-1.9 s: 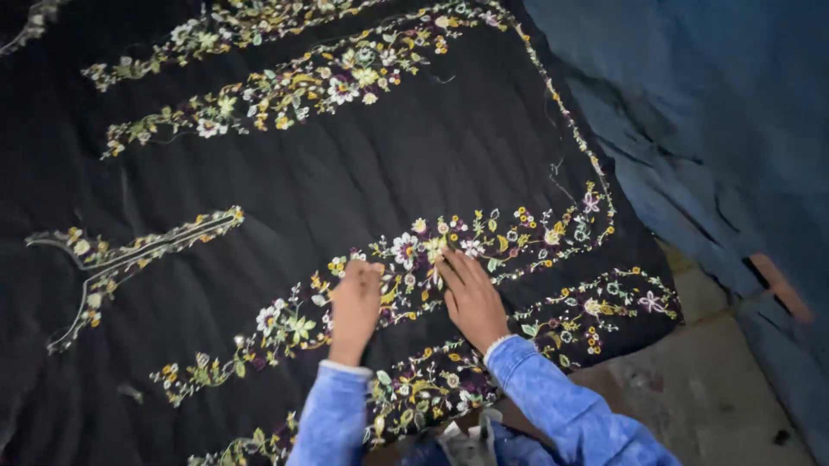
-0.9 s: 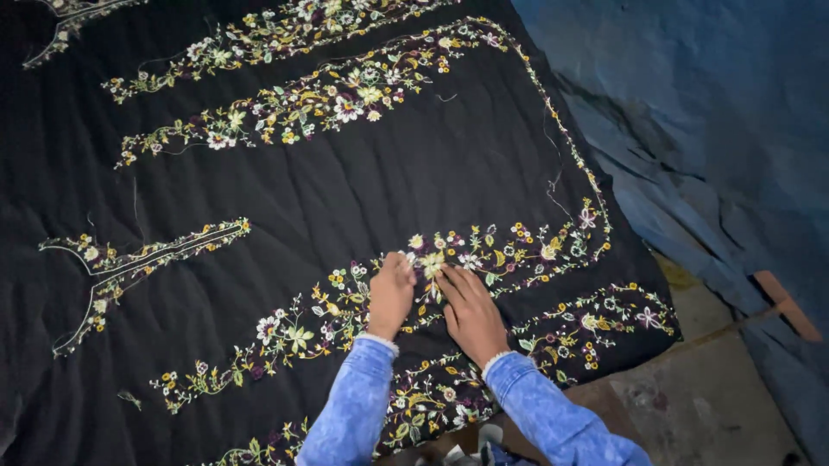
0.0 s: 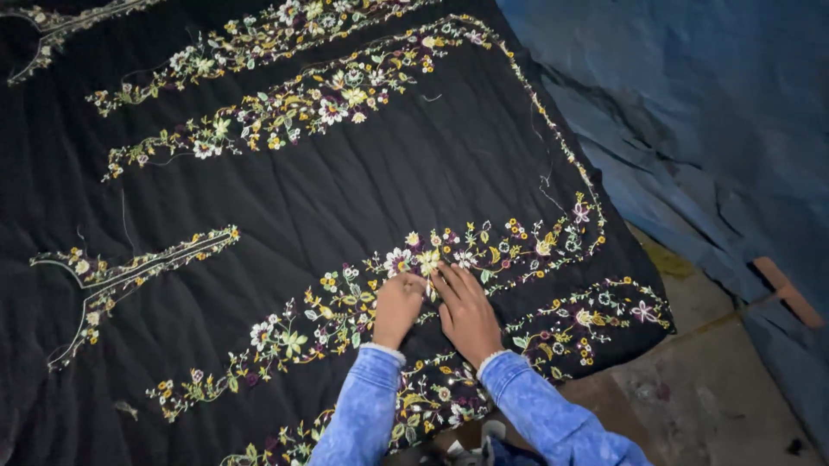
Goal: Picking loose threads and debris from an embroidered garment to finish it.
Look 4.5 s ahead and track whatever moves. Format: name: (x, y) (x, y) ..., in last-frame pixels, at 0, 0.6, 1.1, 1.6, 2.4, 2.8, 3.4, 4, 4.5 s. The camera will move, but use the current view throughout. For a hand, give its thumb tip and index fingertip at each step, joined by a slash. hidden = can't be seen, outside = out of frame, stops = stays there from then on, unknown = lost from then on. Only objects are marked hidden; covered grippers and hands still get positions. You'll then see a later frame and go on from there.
left hand: (420, 283)/(427, 282) (416, 279)/(418, 277) (421, 270)/(421, 283) (342, 256)/(348, 257) (439, 281)/(433, 287) (387, 280)/(380, 294) (329, 317)/(335, 328) (210, 398)/(230, 406) outside
right hand: (445, 300)/(431, 274) (446, 300)/(432, 275) (444, 300)/(429, 271) (444, 300)/(429, 274) (466, 299)/(454, 275) (466, 303)/(455, 276) (445, 312)/(436, 285) (310, 383)/(293, 363) (279, 407)/(258, 388)

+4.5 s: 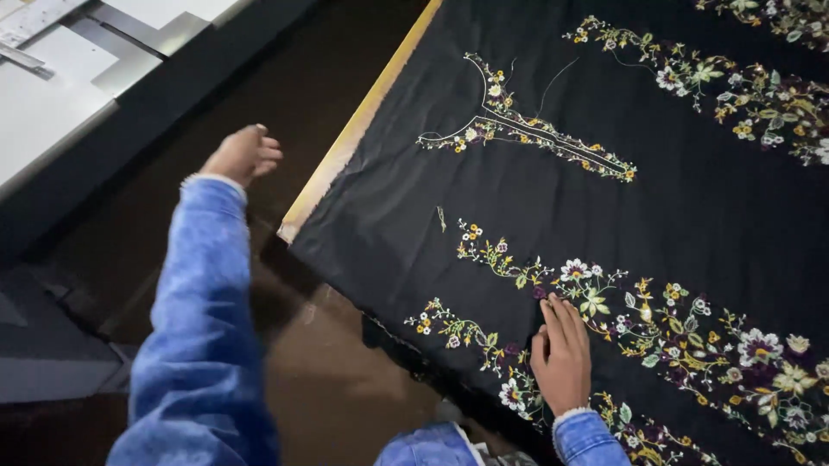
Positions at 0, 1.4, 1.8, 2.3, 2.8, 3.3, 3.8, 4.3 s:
left hand: (273, 158)/(274, 128) (424, 209)/(431, 207) (452, 227)/(455, 226) (455, 227)/(461, 221) (428, 220)/(438, 225) (444, 224)/(450, 222) (433, 218)/(440, 217) (442, 216)/(448, 223)
right hand: (544, 330)/(544, 302) (542, 331)/(540, 301) (538, 331)/(540, 300) (537, 330)/(539, 300) (540, 331)/(539, 301) (539, 331)/(540, 301) (538, 332)/(539, 303) (498, 273)/(495, 246)

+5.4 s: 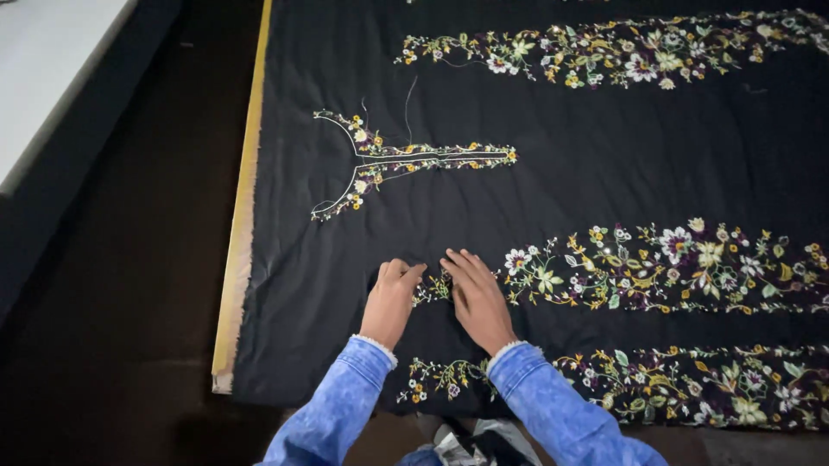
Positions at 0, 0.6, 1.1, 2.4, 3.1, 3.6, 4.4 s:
left hand: (419, 281)/(425, 271) (418, 287)/(410, 286) (324, 253)/(319, 257) (419, 288)/(420, 284) (412, 292)/(406, 291) (305, 269)/(298, 275) (336, 281)/(324, 252)
right hand: (455, 284)/(439, 261) (454, 286)/(439, 262) (456, 282)/(449, 254) (454, 291)/(443, 265) (455, 289)/(442, 265) (465, 293)/(450, 264) (460, 302)/(447, 273)

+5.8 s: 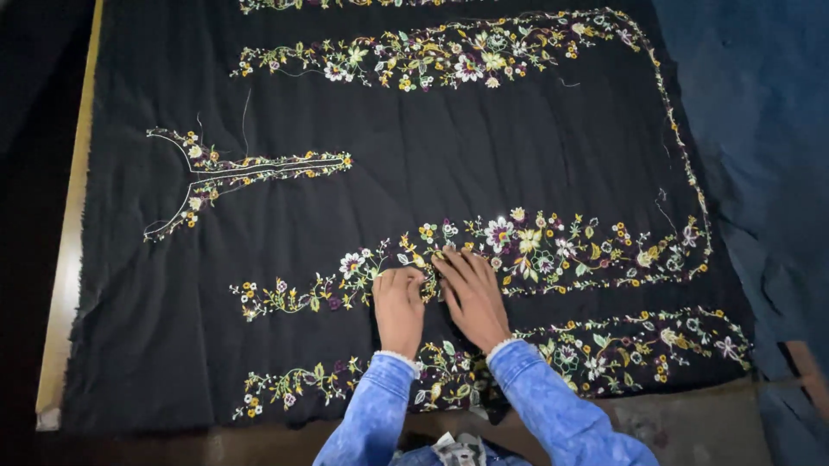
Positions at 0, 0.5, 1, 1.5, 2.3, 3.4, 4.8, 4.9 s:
left hand: (422, 278)/(421, 280) (410, 298)/(412, 287) (347, 284)/(355, 273) (357, 283)/(356, 279) (347, 270)/(347, 271) (360, 287)/(354, 282) (319, 284)/(323, 275) (323, 276)/(327, 271)
right hand: (443, 283)/(432, 258) (444, 281)/(435, 255) (418, 287)/(412, 260) (373, 287)/(368, 261) (375, 290)/(366, 260) (375, 291)/(365, 261) (383, 289)/(375, 258) (383, 289)/(375, 257)

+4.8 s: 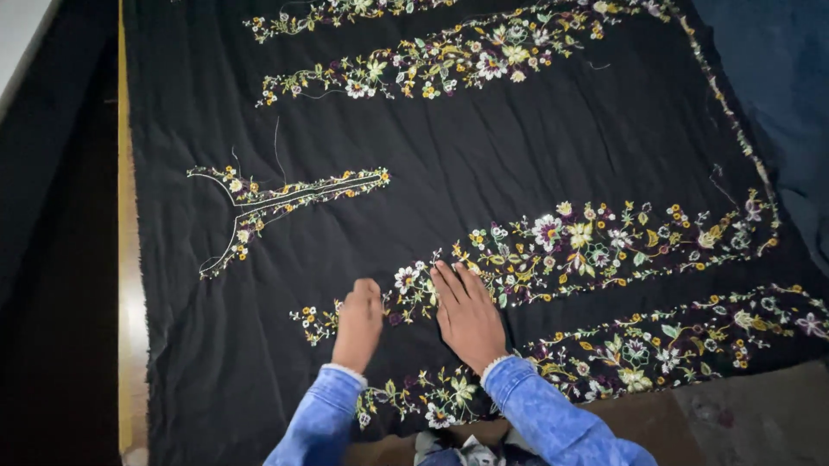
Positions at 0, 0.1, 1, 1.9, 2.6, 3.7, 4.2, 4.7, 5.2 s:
left hand: (373, 300)/(375, 291) (377, 292)/(380, 287) (424, 297)/(410, 285) (406, 294)/(409, 288) (402, 303)/(405, 303) (369, 312)/(375, 306) (390, 315)/(392, 304) (400, 316)/(388, 326) (269, 312)/(266, 336)

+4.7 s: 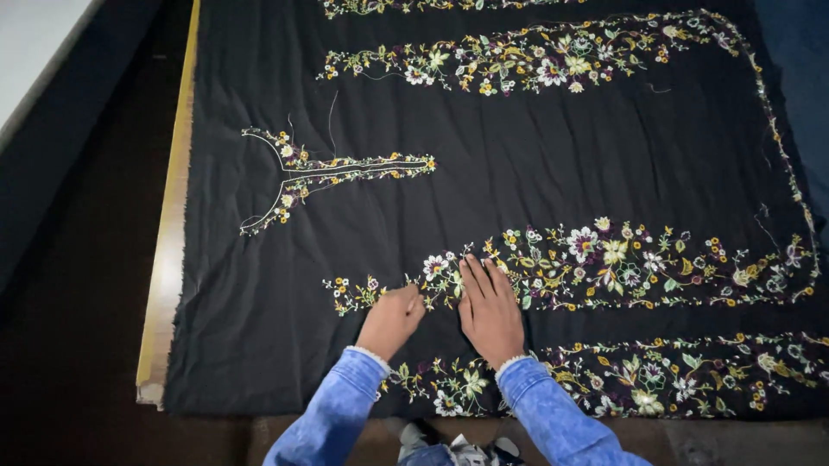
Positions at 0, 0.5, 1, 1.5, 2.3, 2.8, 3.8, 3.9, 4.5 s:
left hand: (424, 302)/(411, 310) (299, 277)/(292, 299) (82, 300)/(109, 299) (80, 296)/(70, 288) (393, 281)/(391, 282) (237, 301)/(243, 296) (422, 294)/(417, 271) (458, 293)/(442, 266) (480, 285)/(463, 250)
right hand: (467, 292)/(462, 261) (463, 293)/(457, 262) (458, 291)/(457, 265) (458, 292)/(456, 264) (461, 295)/(457, 265) (461, 293)/(459, 266) (469, 305)/(462, 279) (494, 303)/(490, 276) (680, 283)/(698, 254)

